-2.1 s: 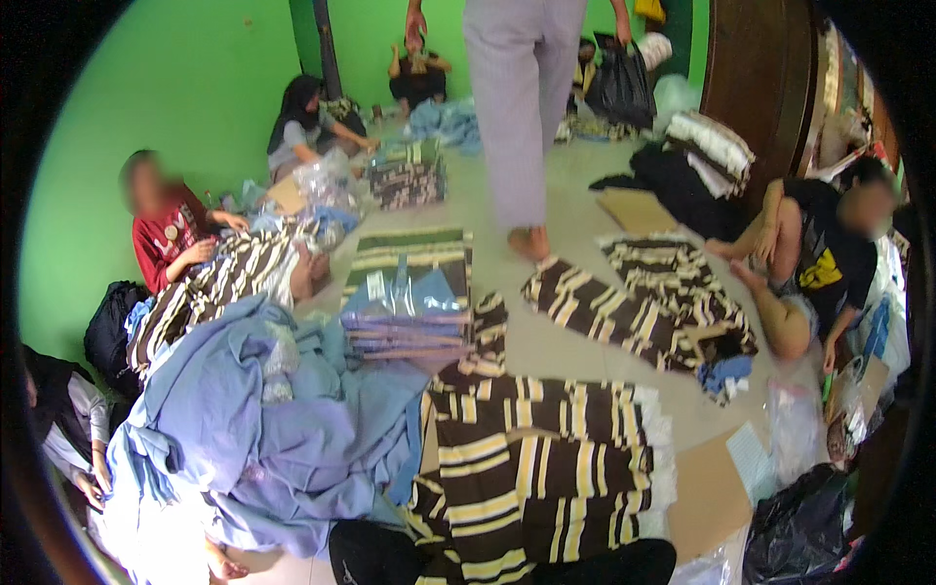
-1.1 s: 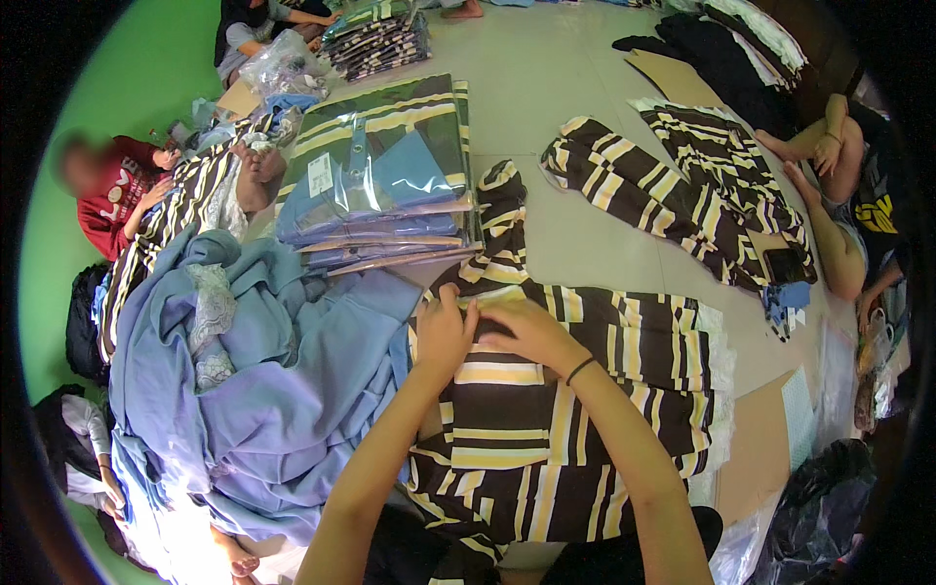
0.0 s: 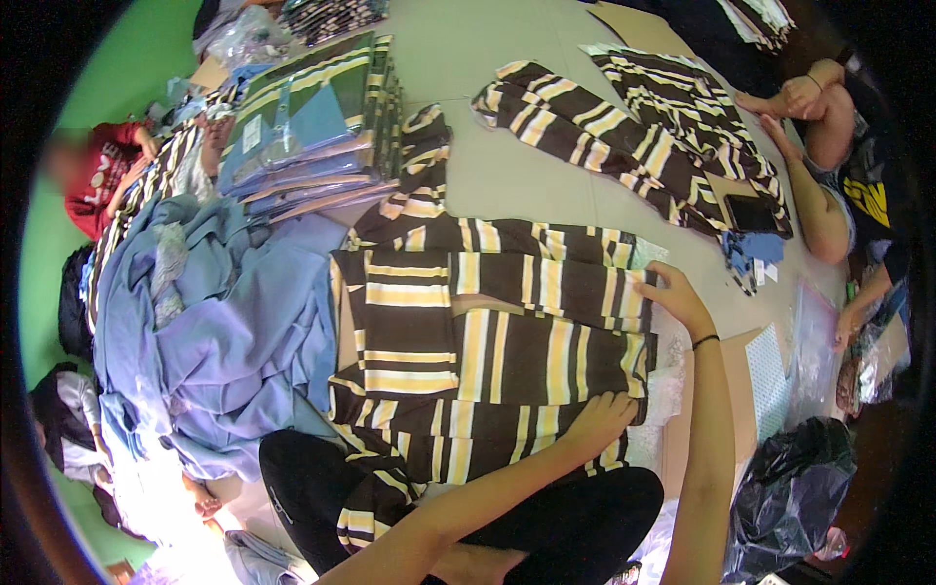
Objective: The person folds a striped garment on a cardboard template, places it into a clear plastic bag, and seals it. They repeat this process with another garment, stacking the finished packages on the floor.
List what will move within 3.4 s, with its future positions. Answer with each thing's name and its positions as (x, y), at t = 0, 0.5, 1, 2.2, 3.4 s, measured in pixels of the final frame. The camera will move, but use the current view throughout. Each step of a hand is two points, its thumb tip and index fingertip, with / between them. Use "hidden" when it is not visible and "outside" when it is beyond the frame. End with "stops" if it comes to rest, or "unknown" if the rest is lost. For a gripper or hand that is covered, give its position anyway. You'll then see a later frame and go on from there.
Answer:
brown striped garment with blue collar and lace hem: (475, 333) (422, 346) (409, 346) (431, 352) (459, 380)
left hand: (617, 422)/(628, 405) (448, 441)/(444, 418) (358, 405)/(352, 396) (356, 301)/(353, 279) (465, 375)/(448, 325)
right hand: (635, 288)/(644, 280) (408, 234)/(423, 240) (398, 263)/(400, 252) (403, 418)/(428, 387) (449, 418)/(457, 395)

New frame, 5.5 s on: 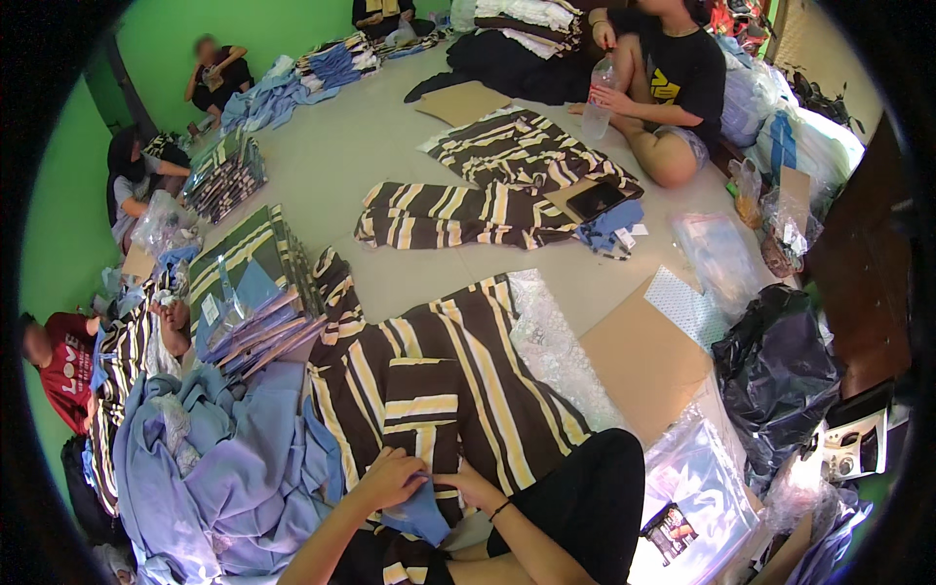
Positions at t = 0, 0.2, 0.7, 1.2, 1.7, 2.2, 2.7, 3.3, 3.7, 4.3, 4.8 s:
brown striped garment with blue collar and lace hem: (421, 439) (421, 436) (442, 422) (496, 436) (500, 430) (534, 379) (554, 420) (490, 472) (447, 530) (429, 534) (419, 531)
left hand: (423, 482)/(424, 474) (424, 467)/(390, 438) (375, 486)/(359, 461) (435, 560)/(424, 492) (525, 553)/(447, 461) (357, 553)/(378, 533) (460, 525)/(460, 525) (443, 527)/(473, 510) (343, 487)/(349, 468) (589, 458)/(585, 442) (639, 467)/(639, 465)
right hand: (430, 478)/(432, 452) (430, 475)/(433, 450) (455, 469)/(450, 443) (511, 490)/(494, 450) (523, 468)/(503, 449) (542, 450)/(514, 420) (580, 496)/(556, 443) (526, 516)/(505, 484) (500, 569)/(470, 530) (463, 555)/(439, 536) (459, 561)/(433, 536)

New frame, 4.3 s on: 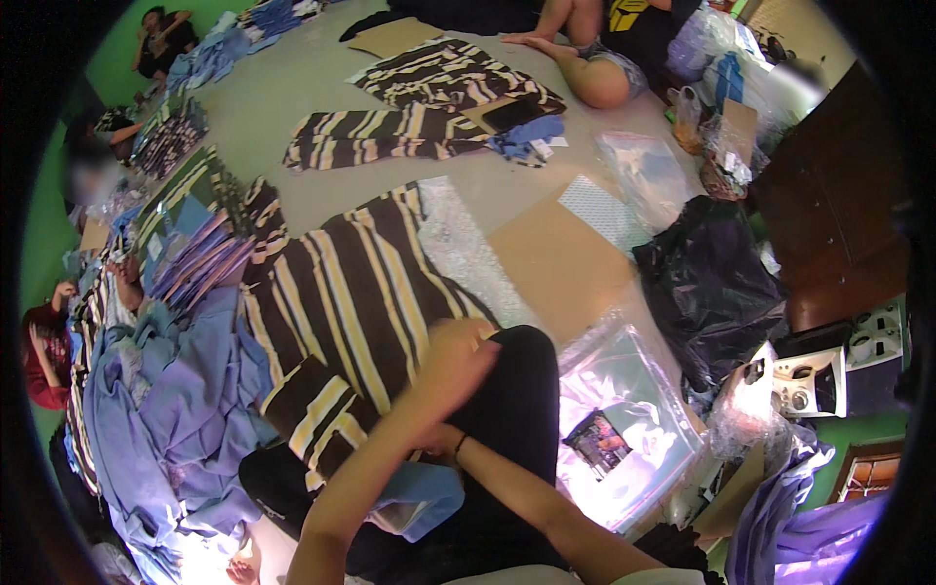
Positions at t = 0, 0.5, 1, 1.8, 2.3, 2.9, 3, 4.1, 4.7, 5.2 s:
brown striped garment with blue collar and lace hem: (351, 439) (341, 435) (348, 432) (365, 451) (400, 437) (441, 404) (448, 382) (412, 375) (403, 386) (383, 400)
clear plastic garment bag: (622, 424) (627, 424) (627, 418) (575, 359) (316, 278) (309, 303) (311, 312) (290, 305) (280, 346) (267, 393)
left hand: (489, 346)/(485, 331) (566, 376)/(566, 373) (579, 386)/(579, 385) (480, 265)/(501, 250) (241, 316)/(238, 318) (359, 322)/(352, 315) (382, 330)/(373, 325) (332, 328)/(330, 330) (346, 368)/(337, 356) (337, 385)/(335, 376)
right hand: (384, 459)/(363, 442) (378, 464)/(358, 443) (407, 474)/(377, 447) (387, 459)/(374, 441) (411, 457)/(409, 424) (463, 449)/(461, 413) (467, 420)/(466, 379) (432, 375)/(423, 361) (440, 399)/(428, 376) (411, 417)/(401, 391)

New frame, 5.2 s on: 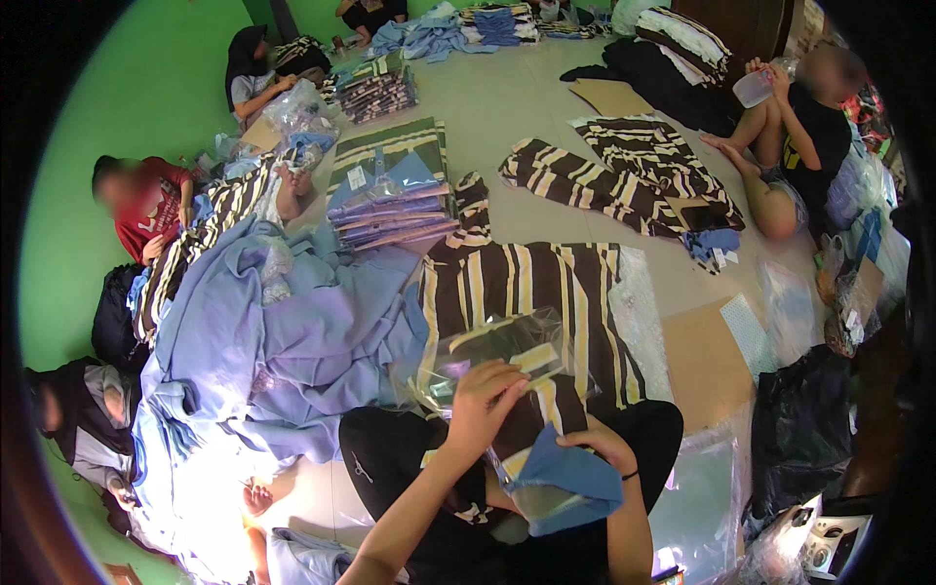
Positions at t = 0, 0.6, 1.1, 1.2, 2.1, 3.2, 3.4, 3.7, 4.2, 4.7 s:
brown striped garment with blue collar and lace hem: (534, 417) (528, 370) (516, 353) (515, 351) (510, 319) (533, 318) (528, 313) (545, 320) (553, 324) (562, 333)
clear plastic garment bag: (490, 366) (527, 332) (528, 319) (528, 317) (508, 315) (533, 318) (529, 314) (539, 320) (549, 323) (558, 329)
left hand: (520, 386)/(520, 378) (509, 392)/(455, 342) (499, 356)/(503, 360) (496, 358)/(500, 366) (498, 379)/(502, 386) (522, 366)/(523, 371) (507, 350)/(511, 354) (513, 355)/(516, 361) (519, 346)/(522, 352) (515, 346)/(517, 353)
right hand: (557, 441)/(549, 416) (553, 447)/(561, 400) (533, 374)/(537, 359) (528, 372)/(536, 357) (524, 338)/(528, 313) (552, 346)/(552, 317) (548, 350)/(548, 316) (561, 351)/(566, 314) (556, 349)/(563, 308) (535, 346)/(536, 334)

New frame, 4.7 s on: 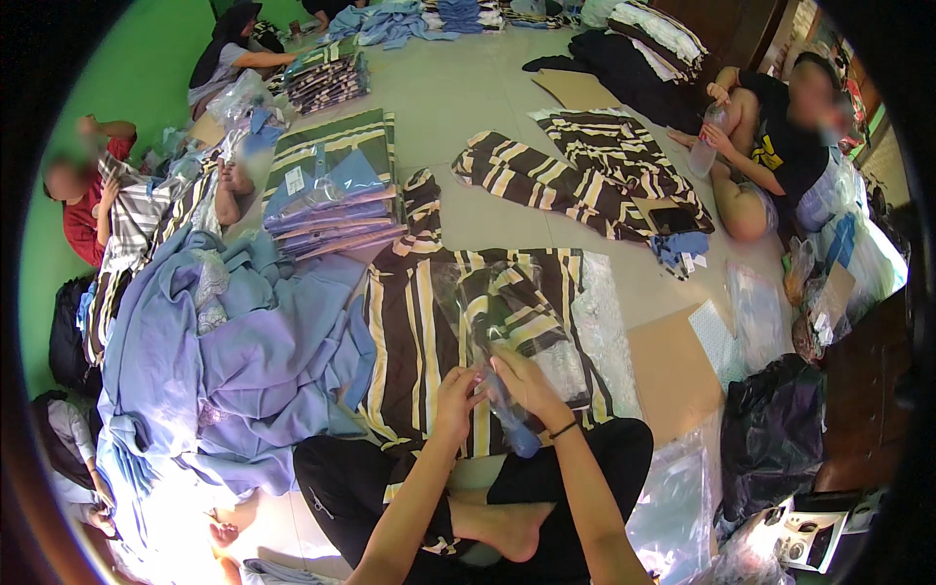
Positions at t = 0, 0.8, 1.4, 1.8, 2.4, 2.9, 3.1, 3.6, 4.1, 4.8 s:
brown striped garment with blue collar and lace hem: (522, 351) (495, 351) (497, 355) (493, 349) (484, 344) (484, 342) (485, 343) (484, 345) (484, 344) (505, 339)
clear plastic garment bag: (518, 347) (495, 348) (497, 355) (493, 346) (484, 340) (484, 338) (485, 338) (484, 341) (484, 340) (505, 324)
left hand: (471, 367)/(474, 373) (455, 383)/(443, 376) (439, 366)/(443, 371) (417, 356)/(419, 369) (432, 412)/(426, 398) (431, 414)/(428, 409) (434, 412)/(430, 408) (438, 422)/(443, 412) (411, 416)/(403, 417) (240, 272)/(263, 280)
right hand: (494, 367)/(493, 352) (473, 364)/(485, 328) (573, 365)/(581, 349) (562, 377)/(564, 376) (538, 404)/(540, 397) (534, 400)/(537, 397) (536, 410)/(542, 405) (530, 427)/(521, 414) (555, 412)/(564, 407) (741, 299)/(726, 305)

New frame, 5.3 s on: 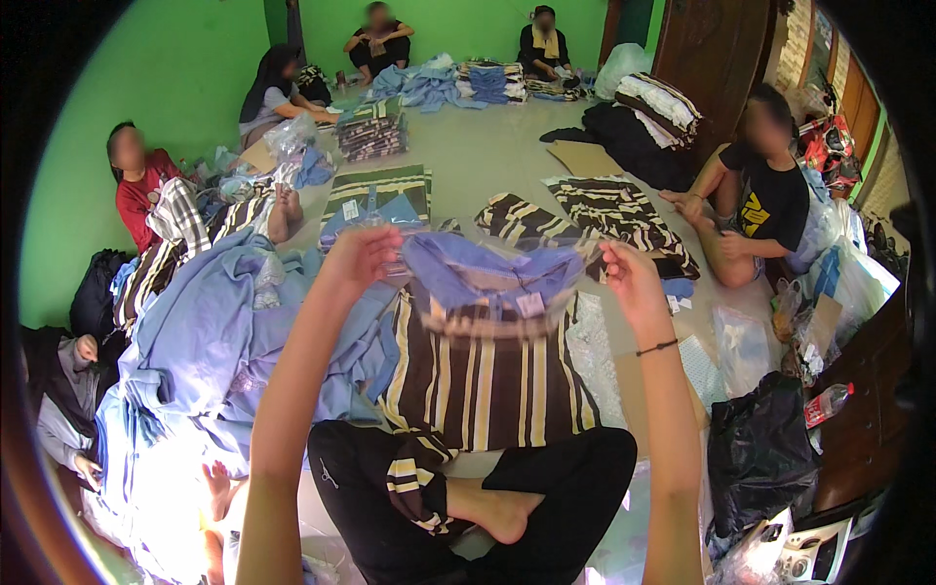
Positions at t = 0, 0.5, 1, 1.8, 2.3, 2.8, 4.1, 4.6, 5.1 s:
brown striped garment with blue collar and lace hem: (494, 285) (488, 339) (488, 343) (488, 345) (487, 346) (489, 344) (489, 342) (486, 345) (487, 352)
clear plastic garment bag: (494, 281) (487, 348) (487, 351) (488, 354) (486, 351) (488, 352) (488, 344) (486, 345) (487, 352)
left hand: (382, 234)/(394, 234) (418, 405)/(418, 409) (421, 402)/(423, 406) (416, 404)/(417, 408) (415, 401)/(417, 406) (415, 408)/(418, 412) (416, 406)/(419, 398) (417, 395)/(415, 395) (416, 379)/(413, 384)
right hand: (616, 249)/(604, 250) (548, 419)/(553, 420) (430, 414)/(428, 409) (426, 416)/(425, 413) (507, 414)/(509, 409) (423, 414)/(424, 410) (558, 405)/(554, 402) (544, 410)/(548, 404) (549, 391)/(557, 398)

